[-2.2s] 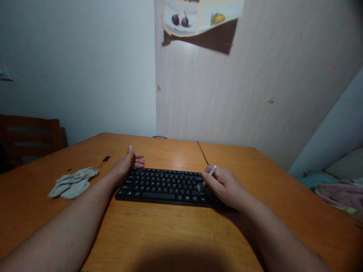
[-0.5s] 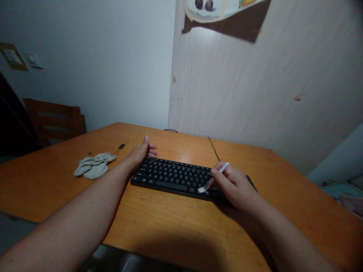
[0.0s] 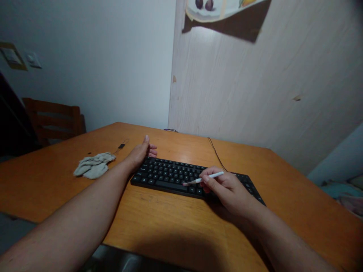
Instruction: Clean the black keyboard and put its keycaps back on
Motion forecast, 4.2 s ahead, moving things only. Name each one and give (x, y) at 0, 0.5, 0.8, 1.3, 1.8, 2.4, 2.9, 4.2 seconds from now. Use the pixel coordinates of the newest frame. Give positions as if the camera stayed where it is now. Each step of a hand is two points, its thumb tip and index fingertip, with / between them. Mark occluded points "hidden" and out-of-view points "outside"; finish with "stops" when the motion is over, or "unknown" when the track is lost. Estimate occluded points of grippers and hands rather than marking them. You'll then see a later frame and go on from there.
small white-handled brush: (203, 179) (216, 178) (225, 177) (236, 168) (228, 167) (229, 176) (236, 166) (237, 161)
left hand: (148, 138)/(156, 150) (149, 138)/(156, 150) (149, 138)/(156, 150) (148, 136)/(156, 149) (149, 137)/(156, 150) (150, 137)/(157, 150) (150, 137)/(156, 148) (209, 205)/(210, 162)
right hand: (205, 177)/(203, 184) (216, 173)/(216, 182) (223, 172)/(226, 182) (236, 162)/(234, 168) (224, 163)/(227, 175) (222, 168)/(227, 181) (236, 155)/(234, 164) (231, 157)/(233, 161)

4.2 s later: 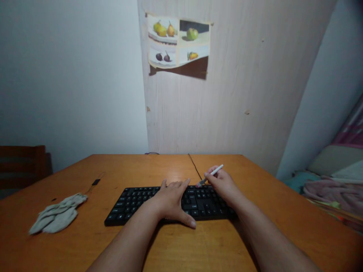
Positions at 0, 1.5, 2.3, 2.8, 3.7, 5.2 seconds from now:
small white-handled brush: (210, 175) (218, 174) (213, 177) (211, 173) (219, 173) (216, 174)
left hand: (193, 227)/(190, 181) (196, 228)/(190, 189) stops
right hand: (204, 173)/(208, 176) (215, 175)/(216, 176) (212, 178)/(213, 180) (207, 170)/(209, 174) (215, 172)/(217, 176) (212, 174)/(215, 178)

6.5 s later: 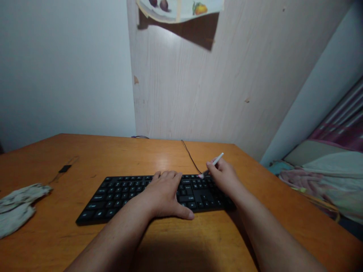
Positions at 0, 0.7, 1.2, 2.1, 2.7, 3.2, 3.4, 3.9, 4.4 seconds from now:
small white-handled brush: (212, 165) (216, 163) (211, 165) (209, 171) (202, 174) (206, 176) (207, 171) (213, 171) (214, 166)
right hand: (209, 162)/(211, 166) (211, 163)/(212, 167) (208, 165)/(209, 168) (205, 171)/(206, 176) (200, 175)/(200, 179) (202, 178)/(202, 181) (206, 171)/(206, 175) (209, 170)/(210, 176) (210, 168)/(211, 173)

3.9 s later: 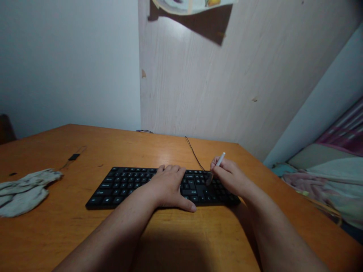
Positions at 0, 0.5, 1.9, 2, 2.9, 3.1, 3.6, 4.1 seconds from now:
small white-handled brush: (216, 168) (218, 163) (221, 173) (219, 171) (217, 169) (215, 176) (213, 175) (209, 175)
right hand: (213, 166)/(213, 172) (213, 164)/(214, 169) (218, 174)/(220, 178) (216, 171)/(218, 177) (214, 171)/(216, 175) (212, 174)/(214, 178) (209, 176)/(210, 180) (206, 176)/(207, 179)

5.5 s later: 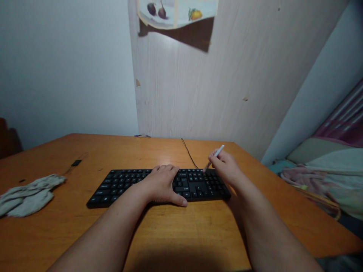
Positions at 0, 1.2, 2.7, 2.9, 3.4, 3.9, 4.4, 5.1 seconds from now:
small white-handled brush: (214, 158) (214, 159) (208, 157) (203, 160) (210, 157) (209, 159) (208, 160) (211, 167)
black keyboard: (163, 186) (161, 185) (151, 184) stops
left hand: (187, 207)/(180, 172) (184, 205)/(179, 172) (184, 199)/(177, 164) (184, 199)/(177, 166) (184, 198)/(177, 167) (184, 199)/(177, 168) (183, 198)/(177, 166) (184, 198)/(177, 165)
right hand: (209, 157)/(210, 162) (209, 158)/(211, 163) (205, 155)/(205, 159) (200, 157)/(200, 162) (207, 154)/(207, 160) (207, 156)/(208, 161) (205, 160)/(206, 165) (207, 162)/(210, 168)

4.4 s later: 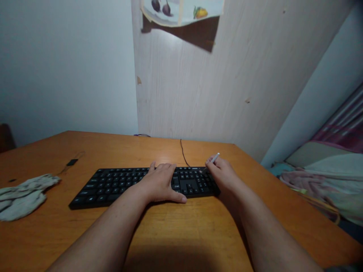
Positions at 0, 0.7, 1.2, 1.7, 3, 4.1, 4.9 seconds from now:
small white-handled brush: (210, 162) (214, 170) (208, 166) (216, 162) (221, 159) (221, 175) (221, 173)
right hand: (207, 162)/(208, 167) (210, 165)/(213, 171) (203, 165)/(204, 172) (212, 159)/(213, 166) (217, 157)/(218, 164) (215, 171)/(219, 177) (217, 169)/(220, 175)

